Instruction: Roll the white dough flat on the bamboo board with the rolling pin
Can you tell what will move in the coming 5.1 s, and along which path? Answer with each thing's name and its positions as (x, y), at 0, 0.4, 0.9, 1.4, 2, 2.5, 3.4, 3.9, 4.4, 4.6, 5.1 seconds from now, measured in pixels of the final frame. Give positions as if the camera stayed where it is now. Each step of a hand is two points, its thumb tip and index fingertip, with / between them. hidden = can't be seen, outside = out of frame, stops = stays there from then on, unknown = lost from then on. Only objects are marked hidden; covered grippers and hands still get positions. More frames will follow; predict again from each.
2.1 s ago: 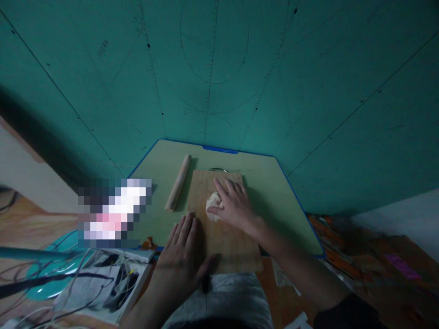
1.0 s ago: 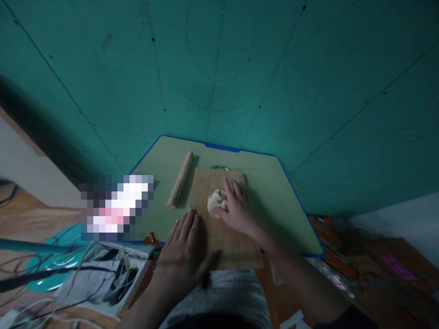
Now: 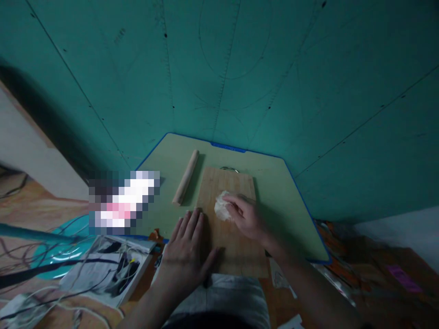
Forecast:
left hand: (217, 249)/(205, 214) (228, 241)/(212, 206) (228, 240)/(211, 208) (226, 240)/(208, 209) (227, 239)/(210, 210) (227, 242)/(209, 210) (226, 241)/(207, 210) (228, 244)/(212, 212) (226, 244)/(208, 211) (224, 240)/(208, 210) (225, 237)/(208, 209)
right hand: (225, 205)/(217, 198) (215, 206)/(214, 203) (218, 192)/(220, 193) (217, 197)/(215, 193) (224, 228)/(226, 196) (218, 206)/(211, 208) (208, 189)/(207, 179) (211, 211)/(206, 196) (221, 185)/(215, 179) (229, 173)/(216, 181) (214, 180)/(221, 202)

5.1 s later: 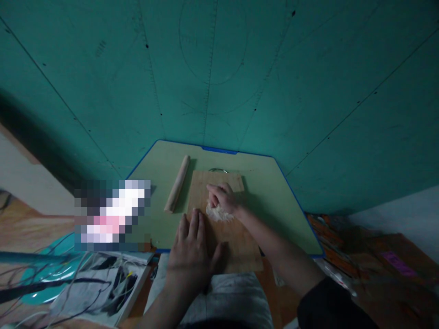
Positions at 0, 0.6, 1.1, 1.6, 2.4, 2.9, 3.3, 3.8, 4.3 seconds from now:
white dough lump: (218, 209) (216, 211) (217, 217) (219, 209) (223, 210) (226, 210) (228, 210) (231, 210) (231, 207)
left hand: (220, 241)/(201, 214) (221, 242)/(204, 215) (224, 250)/(207, 217) (220, 249)/(205, 217) (218, 245)/(203, 216) (236, 212)/(235, 208) (239, 208)/(233, 209) (237, 198)/(233, 203) (234, 189)/(227, 200)
right hand: (205, 185)/(214, 206) (211, 195)/(211, 192) (212, 210)/(211, 213) (209, 191)/(212, 193) (218, 172)/(216, 193) (240, 195)/(233, 187) stops

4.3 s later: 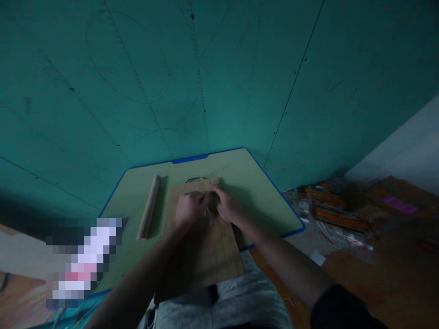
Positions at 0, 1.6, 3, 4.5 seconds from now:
left hand: (206, 194)/(202, 207) (217, 218)/(215, 216) (210, 210)/(211, 207) (205, 216)/(206, 217)

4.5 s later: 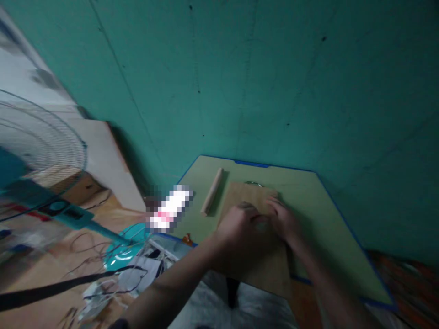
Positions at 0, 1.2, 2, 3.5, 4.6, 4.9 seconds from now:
small white dough piece: hidden (246, 166) (230, 208) stops
left hand: (262, 221)/(262, 223) (264, 159)/(253, 166) (229, 207)/(229, 198) (225, 202)/(226, 198) stops
right hand: (270, 209)/(262, 202) (267, 209)/(258, 201) (253, 211)/(247, 200) (246, 220)/(242, 221) (240, 241)/(240, 226) (240, 237)/(242, 227)

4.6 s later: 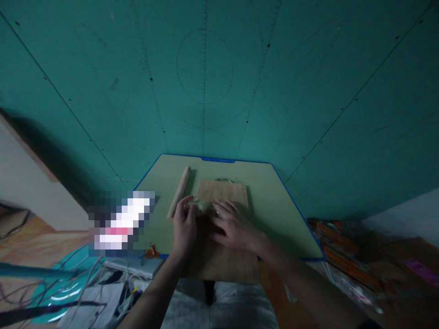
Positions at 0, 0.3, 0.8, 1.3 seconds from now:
white dough lump: (215, 212) (217, 211) (219, 212) (224, 212)
small white dough piece: (201, 207) (201, 206) (201, 207) (205, 190)
left hand: (194, 204)/(195, 198) (195, 204)/(196, 198) (195, 204)/(194, 197) (210, 189)/(205, 184)
right hand: (212, 238)/(212, 224) (212, 235)/(213, 224) (214, 240)/(215, 226) (217, 217)/(224, 187)

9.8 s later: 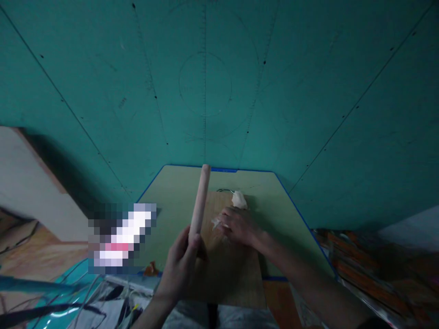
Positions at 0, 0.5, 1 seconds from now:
left hand: (200, 235)/(200, 237) (202, 230)/(201, 230) (204, 230)/(203, 227)
right hand: (218, 226)/(217, 223) (228, 223)/(225, 227) (229, 223)/(227, 225)

